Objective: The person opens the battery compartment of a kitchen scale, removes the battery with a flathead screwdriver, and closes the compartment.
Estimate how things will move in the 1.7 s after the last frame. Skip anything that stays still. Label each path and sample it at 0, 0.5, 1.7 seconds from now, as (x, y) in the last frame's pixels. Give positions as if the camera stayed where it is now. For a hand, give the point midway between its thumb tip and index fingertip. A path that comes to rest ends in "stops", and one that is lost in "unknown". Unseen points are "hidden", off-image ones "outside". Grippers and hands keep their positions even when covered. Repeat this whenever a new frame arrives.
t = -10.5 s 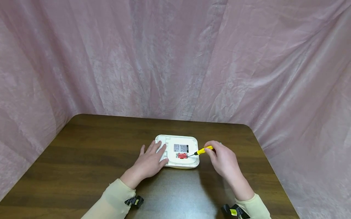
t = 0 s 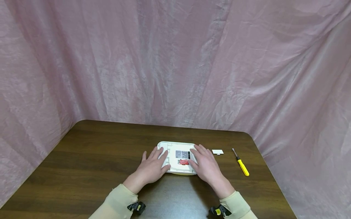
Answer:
right hand: (188, 155) (185, 158) (185, 162)

